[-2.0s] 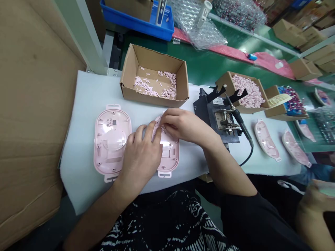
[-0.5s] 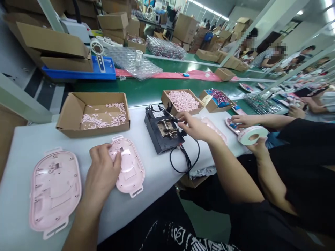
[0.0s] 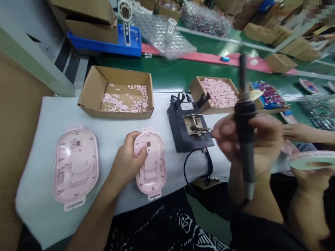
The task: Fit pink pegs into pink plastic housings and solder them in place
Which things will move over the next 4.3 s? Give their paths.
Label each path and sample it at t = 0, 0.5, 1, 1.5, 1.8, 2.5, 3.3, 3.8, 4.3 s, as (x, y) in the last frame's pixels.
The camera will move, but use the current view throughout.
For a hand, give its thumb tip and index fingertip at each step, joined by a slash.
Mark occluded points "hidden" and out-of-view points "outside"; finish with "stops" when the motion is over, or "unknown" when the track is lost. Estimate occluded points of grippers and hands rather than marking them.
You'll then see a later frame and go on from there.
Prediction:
pink oval plastic housing: (150, 163) (149, 165) (149, 163) (149, 164) (150, 164) (150, 164) (151, 164) (146, 152) (146, 152)
pink oval plastic housing: (76, 166) (76, 166) (76, 166) (76, 166) (76, 166) (76, 166) (76, 166) (76, 169) (110, 170)
black soldering iron: (245, 129) (206, 145) (185, 153) (184, 153) (183, 152) (183, 152) hidden hidden (179, 155)
left hand: (145, 147)/(141, 137) (146, 149)/(148, 140) (145, 150)/(148, 141) (146, 150)/(148, 142) (146, 150)/(148, 141) (145, 150)/(148, 142) (146, 151)/(149, 142) (74, 145)/(54, 140) (111, 150)/(105, 150)

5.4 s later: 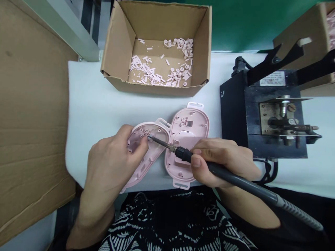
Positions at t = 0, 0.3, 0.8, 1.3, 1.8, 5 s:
pink oval plastic housing: (142, 153) (143, 154) (144, 153) (144, 153) (144, 154) outside
black soldering iron: (215, 168) (215, 167) (214, 166) (216, 166) (213, 163) (300, 114)
right hand: (188, 153)/(198, 161) (190, 151)/(197, 161) (190, 150)/(196, 162) (194, 150)/(200, 162) (189, 152)/(198, 162) unknown

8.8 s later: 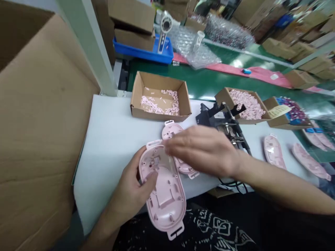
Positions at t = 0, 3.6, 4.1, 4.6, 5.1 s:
black soldering iron: (239, 131) (247, 137) (235, 136) (289, 145) (229, 159)
pink oval plastic housing: (162, 188) (143, 161) stops
left hand: (155, 171)/(149, 148) (167, 107)/(164, 112) (164, 111)/(165, 114) unknown
right hand: (174, 153)/(163, 152) (240, 135)/(245, 126) (234, 129)/(225, 129) (270, 139)/(273, 141) (218, 162)/(240, 162)

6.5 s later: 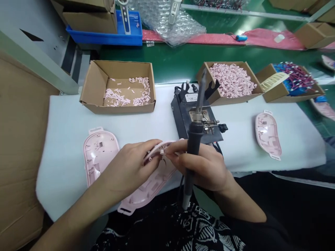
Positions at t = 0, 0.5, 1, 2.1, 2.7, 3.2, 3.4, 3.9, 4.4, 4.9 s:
black soldering iron: (193, 146) (184, 155) (190, 139) (181, 150) (183, 147) (198, 152) (204, 154) (201, 152) stops
pink oval plastic housing: (149, 176) (146, 179) (150, 173) (143, 182) (146, 187) (159, 168) (157, 166) stops
left hand: (160, 154)/(167, 152) (161, 153)/(158, 162) (155, 155)/(152, 161) (157, 161)/(151, 169) (158, 161)/(150, 172) (154, 152)/(153, 147) (154, 150)/(152, 145) (154, 151)/(152, 148) stops
right hand: (174, 158)/(165, 154) (172, 160)/(168, 162) (165, 155)/(169, 149) (166, 162)/(163, 157) (165, 165)/(160, 159) unknown

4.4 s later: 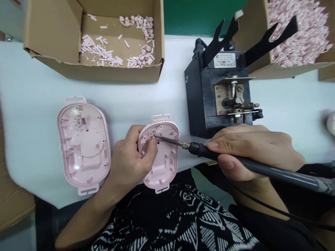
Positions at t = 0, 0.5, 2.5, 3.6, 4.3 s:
black soldering iron: (229, 158) (228, 158) (208, 170) (140, 159) (138, 156)
pink oval plastic housing: (84, 145) (84, 145) (93, 155) (101, 160) (101, 160)
pink oval plastic housing: (159, 155) (159, 155) (163, 142) stops
left hand: (154, 140)/(150, 136) (154, 139)/(150, 135) (86, 130)/(80, 121) (96, 138)/(95, 129) (96, 138)/(94, 131)
right hand: (211, 151)/(209, 151) (211, 152)/(209, 151) (207, 174)/(191, 157) (130, 148)/(129, 154) (128, 143)/(129, 153)

